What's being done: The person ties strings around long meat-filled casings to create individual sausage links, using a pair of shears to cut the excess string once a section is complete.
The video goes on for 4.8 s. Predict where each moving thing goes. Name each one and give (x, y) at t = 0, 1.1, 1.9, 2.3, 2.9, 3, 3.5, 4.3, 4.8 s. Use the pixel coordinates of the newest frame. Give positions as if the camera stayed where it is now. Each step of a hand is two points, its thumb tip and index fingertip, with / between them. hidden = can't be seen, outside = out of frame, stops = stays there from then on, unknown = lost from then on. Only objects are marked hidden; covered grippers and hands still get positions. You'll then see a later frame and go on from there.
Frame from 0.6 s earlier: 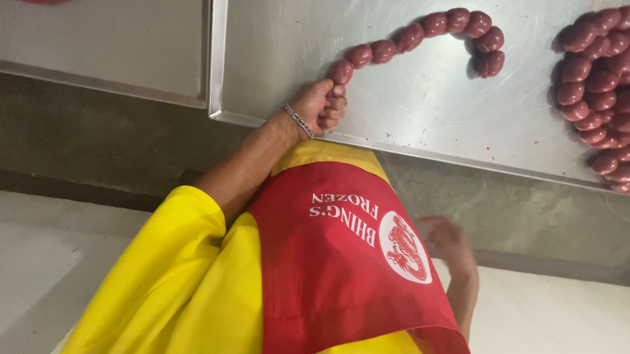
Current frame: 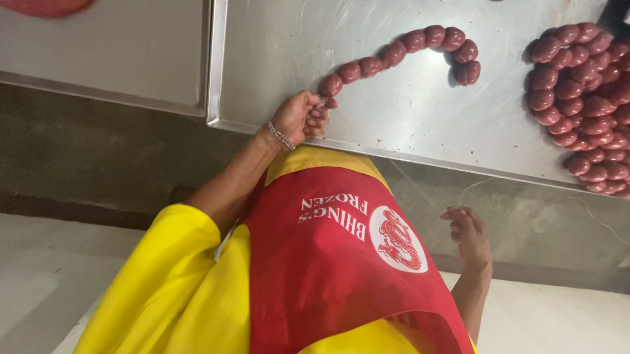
short chain of red sausage links: (414, 41) (403, 36) (406, 28) (413, 27) (412, 40) (408, 38) (415, 39) (420, 40) (432, 28)
metal shears: hidden outside outside outside outside (426, 1) (379, 104) (385, 94) (503, 123)
left hand: (318, 99)/(327, 108) (323, 97)/(323, 106) (318, 81)/(323, 94) (322, 84)/(324, 95) (328, 76)/(332, 62) (326, 75)/(330, 62) (336, 88)/(332, 78) (352, 83)/(337, 74) outside
right hand: (459, 215)/(450, 213) (458, 176)/(454, 168) (507, 204)/(498, 215) (466, 19)/outside (438, 16)/outside (423, 59)/(454, 18) (382, 130)/(404, 110) (375, 124)/(384, 116) (439, 141)/(447, 138)

